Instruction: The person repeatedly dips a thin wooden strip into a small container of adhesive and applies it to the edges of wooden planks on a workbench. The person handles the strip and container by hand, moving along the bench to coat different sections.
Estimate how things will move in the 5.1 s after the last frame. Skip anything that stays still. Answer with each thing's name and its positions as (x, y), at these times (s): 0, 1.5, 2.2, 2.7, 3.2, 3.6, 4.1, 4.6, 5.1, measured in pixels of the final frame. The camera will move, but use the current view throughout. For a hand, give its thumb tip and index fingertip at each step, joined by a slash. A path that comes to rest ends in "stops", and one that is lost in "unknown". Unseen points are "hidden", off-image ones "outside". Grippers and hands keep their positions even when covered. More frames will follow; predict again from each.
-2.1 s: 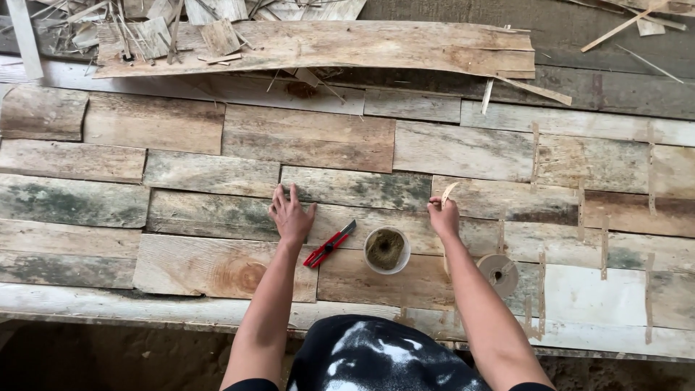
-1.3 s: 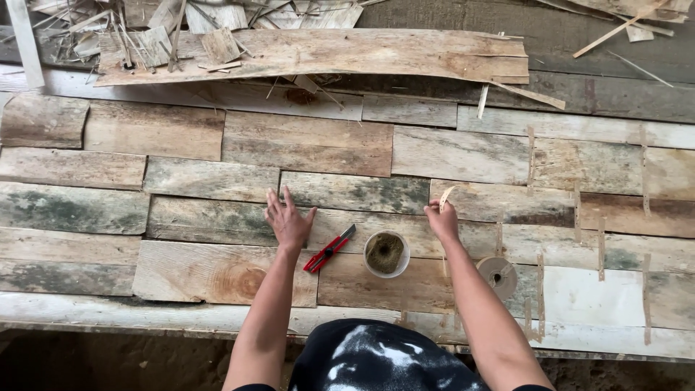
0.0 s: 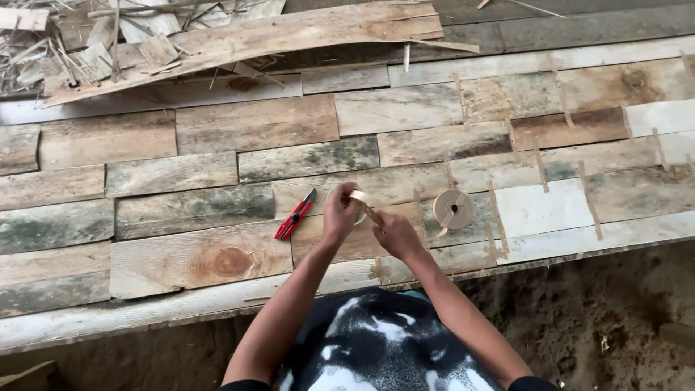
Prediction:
thin tan tape strip: (364, 203) (339, 193) (383, 149) (379, 154) (380, 158) (375, 158) (378, 155) (378, 159) (347, 161)
left hand: (358, 200)/(356, 185) (371, 192)/(365, 193) (348, 183)/(342, 175) (326, 203)/(327, 198) (328, 202)/(330, 197) (327, 204)/(330, 198) (328, 206)/(332, 200) (326, 207)/(330, 202) (353, 190)/(356, 184)
right hand: (374, 228)/(376, 223) (371, 199)/(368, 190) (396, 177)/(394, 176) (380, 166)/(377, 167) (380, 173)/(377, 174) (378, 176)/(374, 177) (377, 179)/(375, 178) (379, 177)/(375, 178) (373, 182)/(371, 181)

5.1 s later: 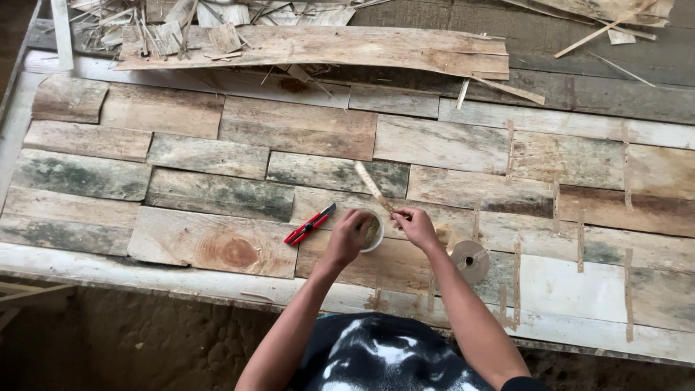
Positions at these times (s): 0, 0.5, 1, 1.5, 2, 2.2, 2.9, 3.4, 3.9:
thin tan tape strip: (372, 187) (397, 228) (394, 236) (390, 242) (343, 257) (353, 253) (379, 237) (367, 230) (355, 221)
roll of brown tape: (469, 262) (469, 262) (469, 262) (469, 262) (469, 262) (469, 262) (471, 256) (516, 263) (509, 262)
left hand: (369, 221)/(373, 215) (388, 238)/(400, 226) (386, 248)/(401, 228) (385, 245)/(399, 224) (371, 234)/(383, 207) (379, 232)/(383, 204) (384, 229)/(382, 206) (364, 209)/(354, 192) (333, 200)/(323, 194)
right hand: (392, 215)/(392, 213) (391, 240)/(392, 239) (391, 249)/(393, 247) (393, 248)/(398, 249) (453, 200)/(458, 195) (478, 209)/(488, 199) (452, 268)/(453, 243) (472, 248)/(496, 231) (377, 245)/(378, 238)

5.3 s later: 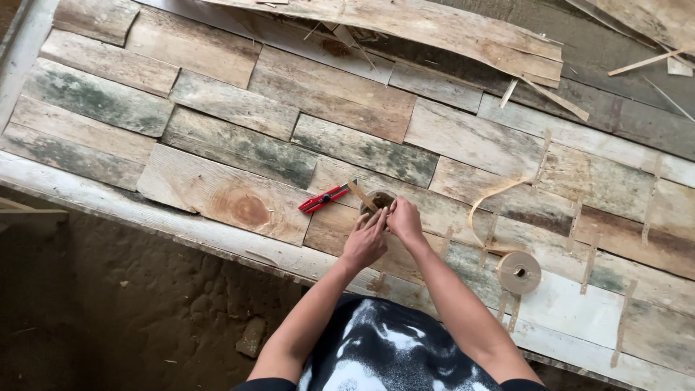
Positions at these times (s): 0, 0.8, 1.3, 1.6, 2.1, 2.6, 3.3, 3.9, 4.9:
thin tan tape strip: (364, 198) (369, 196) (370, 197) (371, 202) (394, 218) (423, 200) (404, 186) (421, 164) (446, 174)
left hand: (382, 243)/(386, 211) (380, 238)/(383, 203) (377, 238)/(383, 208) (375, 232)/(380, 205) (375, 225)/(377, 198) (386, 239)/(387, 206) (390, 169)/(383, 166) (418, 170)/(403, 148) (429, 188)/(423, 168)
right hand: (389, 215)/(390, 215) (386, 215)/(389, 222) (387, 217)/(385, 224) (388, 219)/(387, 224) (401, 222)/(403, 225) (430, 202)/(429, 202) (430, 208)/(428, 206) (434, 201)/(435, 201) (450, 178)/(450, 175)

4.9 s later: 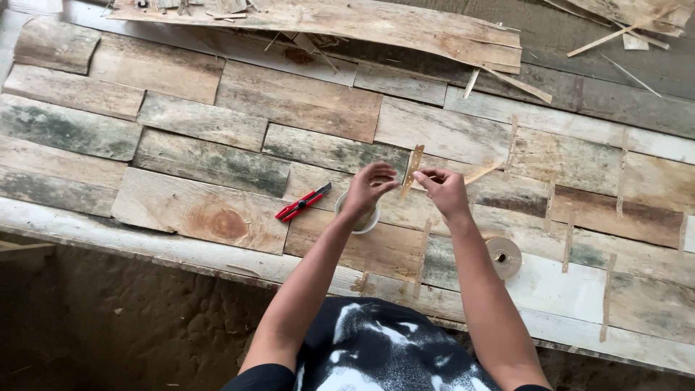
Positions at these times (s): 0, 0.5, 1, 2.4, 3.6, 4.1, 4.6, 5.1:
thin tan tape strip: (412, 171) (421, 165) (423, 162) (408, 168) (409, 166) (422, 166) (394, 182) (399, 193)
left hand: (400, 186)/(392, 166) (406, 198)/(404, 182) (409, 196)/(408, 181) (403, 190)/(391, 182) (404, 193)/(394, 185) (397, 176)/(387, 171) (384, 184)/(374, 170) (391, 197)/(380, 184)
right hand: (416, 174)/(416, 171) (425, 169)/(426, 168) (427, 162)/(428, 160) (414, 148)/(413, 159) (414, 147)/(413, 155) (443, 139)/(436, 157) (451, 155)/(452, 172) (405, 185)/(406, 185)

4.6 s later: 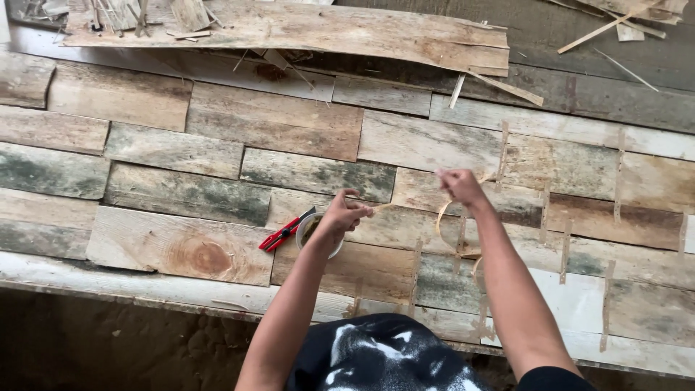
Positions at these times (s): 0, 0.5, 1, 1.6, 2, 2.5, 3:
thin tan tape strip: (380, 207) (387, 214) (388, 218) (389, 213) (394, 194) (395, 189) (394, 187)
left hand: (369, 211)/(359, 195) (377, 223)/(366, 207) (379, 229)/(369, 214) (373, 234)/(364, 220) (384, 224)/(373, 216) (388, 217)/(374, 214) (390, 216)/(374, 213)
right hand: (439, 175)/(441, 192) (394, 203)/(395, 201) (392, 210)/(397, 215) (397, 193)/(400, 189) (401, 167)/(406, 164) (400, 163)/(403, 156) (398, 161)/(402, 156)

